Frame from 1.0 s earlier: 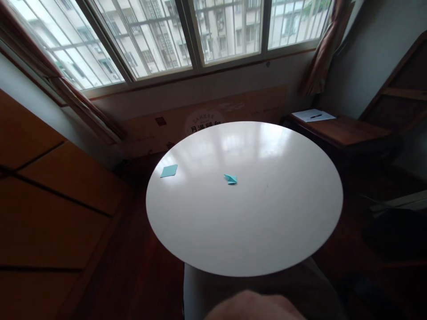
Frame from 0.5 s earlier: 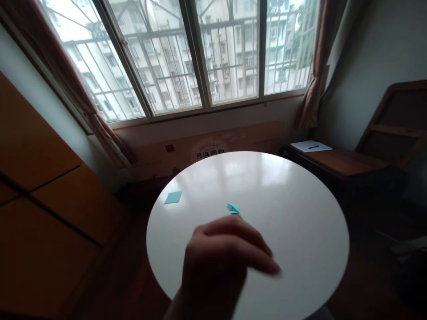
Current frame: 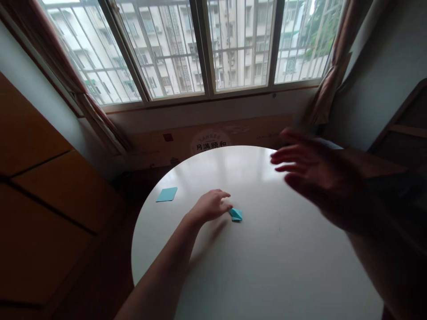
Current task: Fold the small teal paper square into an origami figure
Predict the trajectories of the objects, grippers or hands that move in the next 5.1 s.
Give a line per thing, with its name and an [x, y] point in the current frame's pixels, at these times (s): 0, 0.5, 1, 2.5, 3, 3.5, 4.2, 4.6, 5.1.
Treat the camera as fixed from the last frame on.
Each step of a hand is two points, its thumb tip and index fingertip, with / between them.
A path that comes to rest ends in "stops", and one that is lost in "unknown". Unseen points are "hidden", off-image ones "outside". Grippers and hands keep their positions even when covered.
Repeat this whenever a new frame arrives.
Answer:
folded teal origami paper: [236, 215] [237, 209] [238, 200] [238, 194] [241, 199] stops
left hand: [231, 208]/[231, 199] [234, 209]/[232, 209] [240, 196]/[238, 202] [239, 192]/[243, 196] [243, 196]/[245, 202] [243, 194]/[243, 204] [245, 196]/[245, 205] [241, 191]/[242, 206] [242, 198]/[243, 206]
right hand: [278, 174]/[272, 151] [238, 212]/[239, 211] [238, 203]/[239, 209] [242, 203]/[241, 197] [243, 199]/[246, 198] [245, 203]/[244, 200] [245, 199]/[244, 200] [244, 199]/[245, 200] [243, 202]/[244, 202]

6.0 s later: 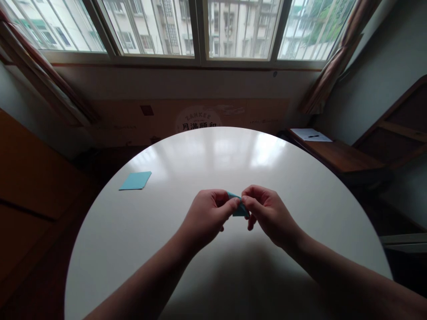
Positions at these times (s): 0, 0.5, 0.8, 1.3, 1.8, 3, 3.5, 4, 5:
folded teal origami paper: [240, 206] [233, 203] [229, 200] [233, 203] [231, 201] [233, 201] [234, 195] [240, 197] [243, 192]
left hand: [241, 201]/[235, 215] [236, 198]/[231, 211] [233, 195]/[228, 206] [236, 200]/[234, 212] [233, 195]/[230, 205] [235, 196]/[232, 207] [235, 191]/[234, 200] [237, 196]/[236, 200] [245, 203]/[238, 187]
right hand: [239, 199]/[243, 207] [235, 203]/[235, 210] [235, 207]/[236, 212] [234, 209]/[235, 215] [240, 201]/[233, 205] [239, 208]/[239, 210] [240, 204]/[243, 212] [242, 197]/[241, 200] [245, 201]/[241, 199]

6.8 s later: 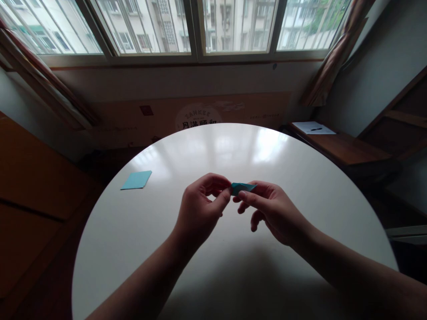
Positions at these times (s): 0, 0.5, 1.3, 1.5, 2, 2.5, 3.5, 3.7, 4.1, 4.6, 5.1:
left hand: [233, 192]/[231, 189] [238, 194]/[238, 193] [241, 188]/[233, 194] [242, 193]/[236, 196] [244, 197]/[241, 200] [237, 187]/[237, 197] [242, 195]/[240, 199] [240, 195]/[238, 201] [235, 186]/[235, 191] [239, 191]/[238, 199] [243, 193]/[241, 200]
right hand: [238, 196]/[235, 197] [240, 197]/[235, 198] [238, 197]/[233, 200] [238, 198]/[235, 202] [243, 192]/[240, 199] [243, 191]/[240, 196] [245, 188]/[241, 193] [244, 191]/[240, 195] [247, 188]/[243, 193] [244, 189]/[240, 187] [242, 191]/[242, 194]

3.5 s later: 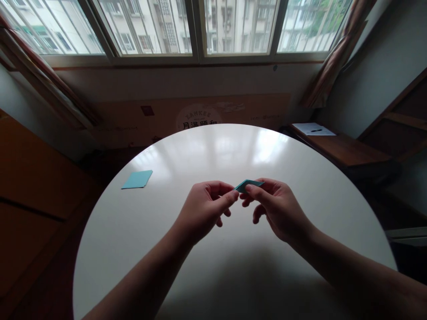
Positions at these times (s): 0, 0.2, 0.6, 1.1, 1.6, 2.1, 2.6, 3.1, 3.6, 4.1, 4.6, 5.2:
folded teal origami paper: [247, 185] [247, 186] [248, 185] [248, 185] [249, 187] [248, 187] [245, 180] [238, 183] [241, 186] stops
left hand: [242, 194]/[240, 198] [240, 194]/[238, 200] [235, 184]/[236, 190] [239, 190]/[238, 197] [243, 191]/[241, 199] [245, 194]/[242, 201] [246, 193]/[242, 199] [237, 190]/[234, 186] [240, 193]/[243, 191] [239, 195]/[245, 194] [239, 193]/[238, 191] [241, 189]/[241, 195]
right hand: [245, 187]/[241, 192] [244, 189]/[240, 194] [247, 186]/[243, 191] [244, 187]/[240, 186] [242, 190]/[242, 193] [243, 187]/[244, 191] [242, 188]/[243, 193] [239, 195]/[234, 192] [240, 194]/[235, 197] [243, 189]/[236, 200] [241, 191]/[232, 194] [240, 194]/[237, 195]

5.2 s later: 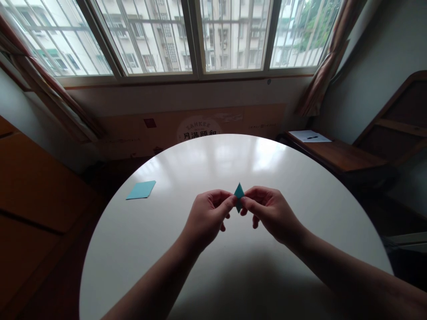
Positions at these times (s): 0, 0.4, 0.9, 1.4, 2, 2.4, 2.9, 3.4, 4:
folded teal origami paper: [239, 196] [236, 197] [237, 191] [236, 192] [230, 194] [232, 197] [232, 198] [236, 193] [232, 198]
left hand: [240, 197]/[241, 202] [239, 203]/[239, 205] [240, 199]/[238, 199] [246, 201]/[247, 198] [237, 199]/[240, 202] [229, 192]/[232, 199] [229, 189]/[227, 193] [244, 199]/[245, 201] [235, 204]/[238, 213]
right hand: [239, 201]/[237, 203] [235, 205]/[234, 204] [236, 202]/[235, 198] [244, 198]/[241, 197] [234, 204]/[237, 200] [234, 204]/[236, 202] [233, 208]/[232, 208] [240, 197]/[241, 198] [237, 203]/[236, 204]

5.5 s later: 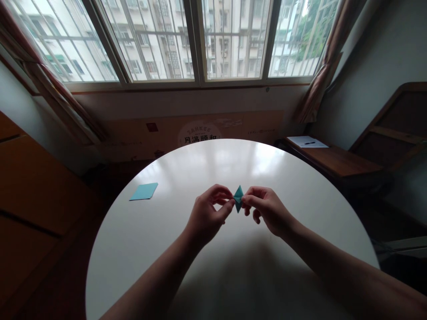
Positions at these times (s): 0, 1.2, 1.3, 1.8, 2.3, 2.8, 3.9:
folded teal origami paper: [238, 198] [233, 195] [233, 195] [231, 192] [230, 191] [230, 192] [232, 198]
left hand: [236, 203]/[232, 199] [228, 198]/[232, 196] [228, 198]/[234, 196] [232, 200]/[232, 198] [227, 197]/[234, 195] [232, 201]/[236, 198] [228, 204]/[232, 198]
right hand: [240, 198]/[245, 205] [236, 200]/[232, 198] [236, 199]/[232, 197] [236, 199]/[232, 194] [235, 198]/[229, 194] [236, 201]/[229, 196] [233, 204]/[230, 199]

